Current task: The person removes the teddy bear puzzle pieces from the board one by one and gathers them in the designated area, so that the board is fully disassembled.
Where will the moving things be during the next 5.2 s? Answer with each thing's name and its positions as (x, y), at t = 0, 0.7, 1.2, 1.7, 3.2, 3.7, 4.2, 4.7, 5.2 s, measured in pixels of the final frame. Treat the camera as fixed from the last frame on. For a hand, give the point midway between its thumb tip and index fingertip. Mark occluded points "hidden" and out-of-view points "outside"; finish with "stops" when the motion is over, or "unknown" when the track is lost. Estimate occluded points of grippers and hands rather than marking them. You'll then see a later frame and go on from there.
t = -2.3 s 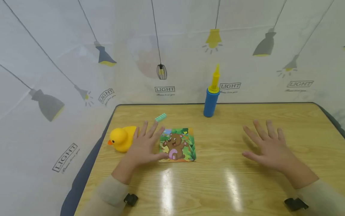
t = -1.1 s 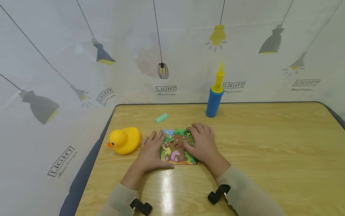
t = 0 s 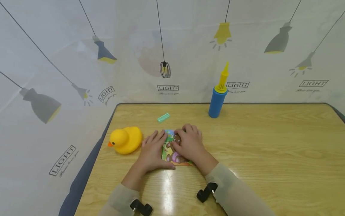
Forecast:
blue and green corner puzzle piece: (170, 134) (170, 134) (171, 135) (171, 134) (188, 135) (201, 132) (215, 131) (219, 131) (219, 131)
right hand: (173, 136) (172, 137) (172, 136) (172, 135) (191, 135) (203, 131) (217, 130) (220, 129) (221, 129)

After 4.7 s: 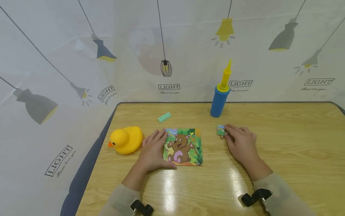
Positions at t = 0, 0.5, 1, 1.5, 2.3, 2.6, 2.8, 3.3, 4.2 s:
right hand: (223, 129) (223, 129) (224, 128) (221, 125) (184, 134) (182, 134) (182, 134) (182, 136) (179, 136)

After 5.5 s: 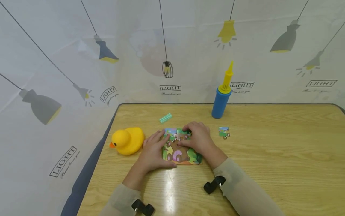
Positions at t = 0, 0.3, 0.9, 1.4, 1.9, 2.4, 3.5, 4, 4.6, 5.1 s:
brown bear head puzzle piece: (183, 134) (182, 134) (182, 135) (182, 135) (190, 137) (206, 137) (239, 131) (242, 131) stops
right hand: (180, 135) (179, 134) (180, 133) (181, 133) (191, 134) (207, 134) (239, 129) (241, 129) stops

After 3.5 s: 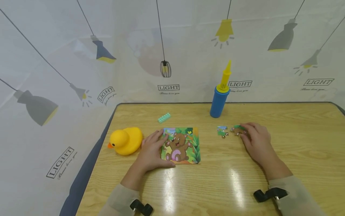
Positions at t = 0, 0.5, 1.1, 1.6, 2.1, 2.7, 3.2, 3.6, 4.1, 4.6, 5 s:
right hand: (238, 129) (239, 128) (241, 127) (242, 127) (242, 126) (225, 127) (195, 132) (191, 134) stops

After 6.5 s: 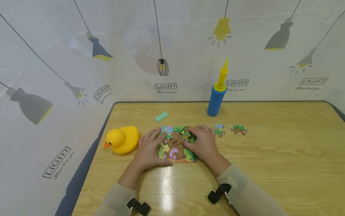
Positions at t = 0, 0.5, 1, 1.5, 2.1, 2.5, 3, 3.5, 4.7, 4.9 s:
green leafy puzzle piece with yellow butterfly: (186, 134) (186, 133) (184, 135) (184, 135) (184, 137) (184, 137) (187, 137) (206, 136) (259, 131) (265, 130)
right hand: (184, 133) (184, 132) (183, 136) (182, 135) (182, 137) (182, 138) (185, 137) (204, 137) (256, 132) (262, 131)

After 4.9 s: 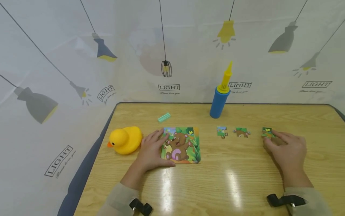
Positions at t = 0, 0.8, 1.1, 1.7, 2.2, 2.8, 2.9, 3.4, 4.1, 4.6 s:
right hand: (264, 133) (263, 137) (263, 136) (263, 135) (259, 133) (232, 134) (224, 134) (197, 137) (174, 142) (173, 143)

